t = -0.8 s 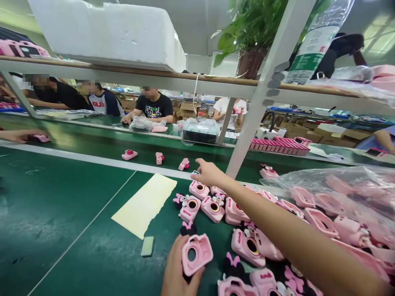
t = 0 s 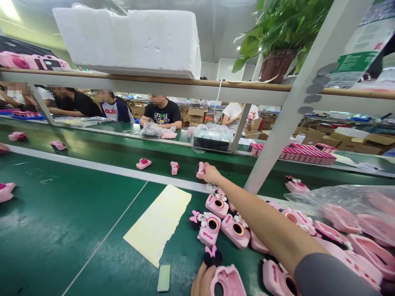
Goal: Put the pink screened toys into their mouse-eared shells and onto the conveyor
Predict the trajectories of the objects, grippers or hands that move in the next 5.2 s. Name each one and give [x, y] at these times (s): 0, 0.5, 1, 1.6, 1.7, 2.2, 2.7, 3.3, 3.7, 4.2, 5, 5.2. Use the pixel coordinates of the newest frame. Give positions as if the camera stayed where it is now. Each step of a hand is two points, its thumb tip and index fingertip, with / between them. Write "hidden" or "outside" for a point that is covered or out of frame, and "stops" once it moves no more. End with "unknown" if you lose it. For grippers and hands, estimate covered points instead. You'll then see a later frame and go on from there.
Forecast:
pink mouse-eared shell: outside outside outside outside outside outside [234, 291] [232, 277] [237, 277] [239, 277] [266, 293] outside
pink toy camera with screen: [201, 170] outside outside outside outside outside outside [233, 283] [236, 280] [240, 280] outside outside
right hand: [198, 176]/[201, 170] outside outside outside outside outside/[246, 293] outside/[246, 284] [250, 293]/[245, 270] [247, 290]/[246, 269] [251, 283]/[241, 262] [305, 286]/[256, 262] outside/[269, 295]

